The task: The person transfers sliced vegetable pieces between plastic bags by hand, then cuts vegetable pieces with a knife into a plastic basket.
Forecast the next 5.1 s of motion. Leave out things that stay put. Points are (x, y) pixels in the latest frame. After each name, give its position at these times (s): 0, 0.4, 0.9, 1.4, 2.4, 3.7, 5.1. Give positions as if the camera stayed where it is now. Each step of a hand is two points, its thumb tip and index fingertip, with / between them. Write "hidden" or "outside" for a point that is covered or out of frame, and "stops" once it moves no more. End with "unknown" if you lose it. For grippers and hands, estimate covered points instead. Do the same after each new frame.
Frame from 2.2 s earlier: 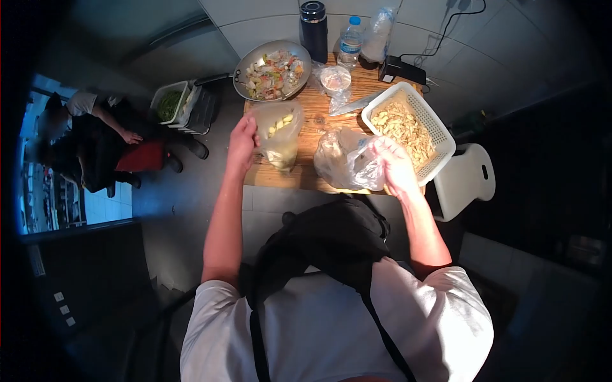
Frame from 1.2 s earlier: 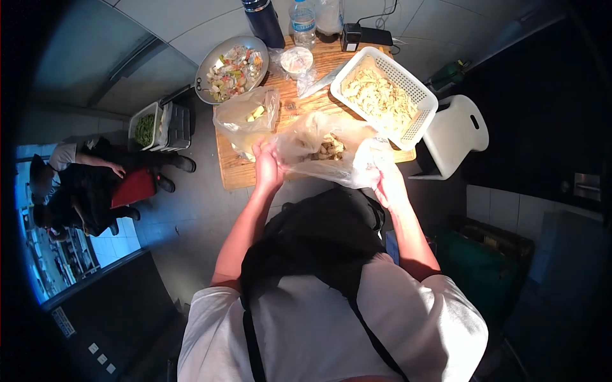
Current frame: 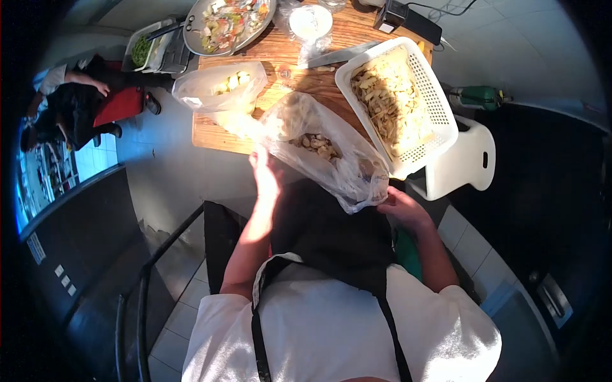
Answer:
large clear bag of brown ginger pieces: (322, 153) (332, 174) (335, 172) (318, 133) (268, 123) (273, 133) (270, 138)
left hand: (259, 145)/(262, 147) (315, 171)/(313, 161) (321, 180)/(322, 166) (304, 151)/(279, 135) (283, 117)/(245, 91) (275, 118)/(270, 100) (270, 140)/(272, 131)
right hand: (377, 204)/(375, 185) (436, 163)/(426, 153) (423, 148)/(419, 138) (445, 125)/(469, 106) (297, 125)/(293, 119) (307, 103)/(303, 90) (312, 148)/(309, 141)

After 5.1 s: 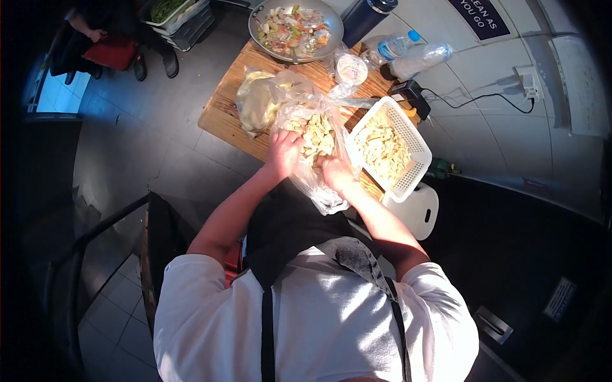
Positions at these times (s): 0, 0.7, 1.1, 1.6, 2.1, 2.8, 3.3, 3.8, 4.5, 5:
yellow-handled kitchen knife: (371, 103) (371, 103) (371, 103) (371, 103) (363, 102) (354, 96) (377, 85) (367, 145) (363, 123) (408, 138)
piece of ginger root: hidden hidden (321, 161) (326, 165) (285, 177) (293, 187) (313, 166) (352, 159) (387, 154) hidden
left hand: (296, 148)/(300, 142) (307, 160)/(308, 149) (322, 168)/(322, 160) (323, 171)/(318, 161) (292, 180)/(287, 169) (302, 187)/(293, 179) (321, 168)/(317, 158) (370, 174)/(358, 167) (402, 154)/(395, 151) (385, 185)/(386, 172)
right hand: (321, 168)/(318, 161) (337, 161)/(338, 153) (333, 164)/(334, 152) (341, 169)/(341, 145) (372, 99)/(373, 88) (365, 103)/(358, 97) (393, 94)/(395, 93) (373, 164)/(373, 161) (397, 177)/(399, 158) (433, 182)/(427, 171)

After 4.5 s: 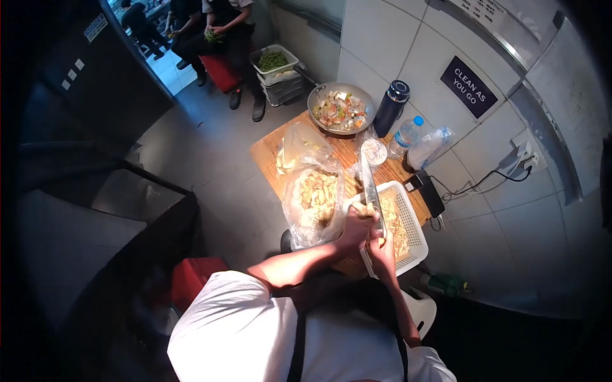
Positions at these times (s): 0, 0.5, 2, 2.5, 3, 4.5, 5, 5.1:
white plastic basket of peelings: (387, 229) (382, 230) (372, 231) stops
yellow-handled kitchen knife: (375, 205) (420, 238) (360, 234) (360, 235) (370, 231) (362, 239) (349, 233) (347, 233)
piece of ginger root: (364, 210) hidden hidden hidden (353, 234) hidden hidden hidden
left hand: (378, 214)/(373, 211) (366, 255)/(371, 241) (357, 218)/(360, 227) (360, 227)/(363, 234) (354, 221)/(359, 224) (357, 228)/(358, 226) (340, 217)/(342, 217) (339, 218)/(340, 217)
right hand: (370, 238)/(381, 225) (407, 254)/(405, 245) (362, 247)/(380, 235) (360, 245)/(376, 233) (369, 244)/(379, 233) (359, 248)/(381, 233) (458, 360)/outside (461, 346)/outside

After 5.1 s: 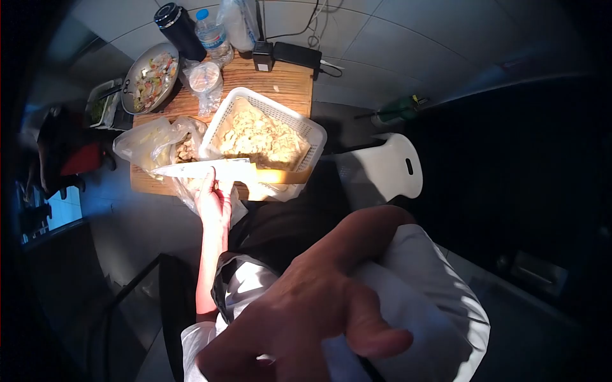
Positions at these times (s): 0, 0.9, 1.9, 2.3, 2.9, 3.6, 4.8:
yellow-handled kitchen knife: (233, 171) (239, 167) (237, 156) (236, 163) (246, 158) (244, 162) (254, 150)
piece of ginger root: hidden hidden (223, 162) (225, 166) (235, 167) (236, 170) (248, 169)
left hand: (209, 170)/(211, 167) (216, 169)/(219, 165) (216, 155)/(214, 145) (224, 162)/(215, 151) (232, 163)/(236, 154) (245, 170)/(243, 158) (248, 174)/(254, 163)
right hand: (425, 291)/outside (209, 305)/(169, 267) (261, 171)/(254, 155) (259, 176)/(254, 162) (265, 171)/(262, 160) (262, 171)/(258, 160) (265, 160)/(264, 150)

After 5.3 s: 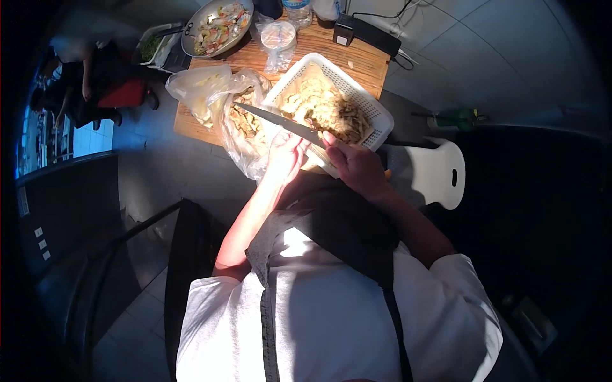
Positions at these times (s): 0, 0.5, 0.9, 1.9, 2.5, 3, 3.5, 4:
yellow-handled kitchen knife: (311, 136) (310, 127) (320, 130) (318, 133) (327, 127) (329, 127) (323, 126) (319, 133)
piece of ginger root: (292, 137) (302, 140) (298, 135) (301, 141) (307, 139) (301, 130) (298, 127) (292, 127)
left hand: (298, 130)/(305, 124) (305, 137)/(310, 127) (305, 138)/(308, 128) (315, 143)/(317, 133) (316, 145)/(315, 134) (292, 127)/(300, 118) (291, 126)/(297, 117) (287, 124)/(288, 114)
right hand: (330, 150)/(329, 137) (327, 140)/(326, 129) (338, 144)/(335, 133) (334, 147)/(333, 135) (342, 139)/(340, 131) (343, 138)/(339, 130) (341, 140)/(335, 131) (336, 146)/(329, 137)

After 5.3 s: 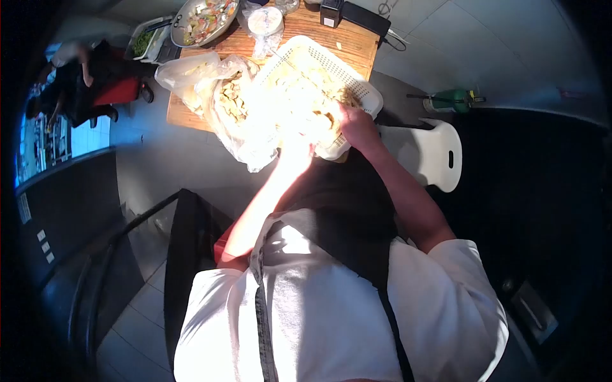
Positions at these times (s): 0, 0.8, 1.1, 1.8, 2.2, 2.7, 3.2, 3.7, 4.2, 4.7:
yellow-handled kitchen knife: (327, 99) (321, 107) (312, 117) (313, 105) (325, 91) (320, 76) (318, 85) (328, 92) (312, 84) (311, 87)
piece of ginger root: hidden (307, 115) (291, 118) (292, 116) (295, 108) (300, 96) (303, 108) (321, 124) (334, 129) (295, 203)
left hand: (319, 128)/(315, 126) (308, 111)/(306, 104) (296, 111)/(294, 100) (296, 112)/(292, 108) (302, 97)/(305, 91) (313, 88)/(302, 88) (310, 104)/(305, 99) (314, 128)/(308, 120) (322, 129)/(318, 122) (284, 211)/(282, 208)
right hand: (339, 108)/(337, 108) (345, 122)/(338, 112) (337, 136)/(333, 123) (325, 120)/(322, 109) (330, 83)/(322, 79) (346, 79)/(325, 71) (345, 96)/(326, 82) (357, 111)/(341, 95) (343, 89)/(329, 73) (404, 80)/(405, 84)

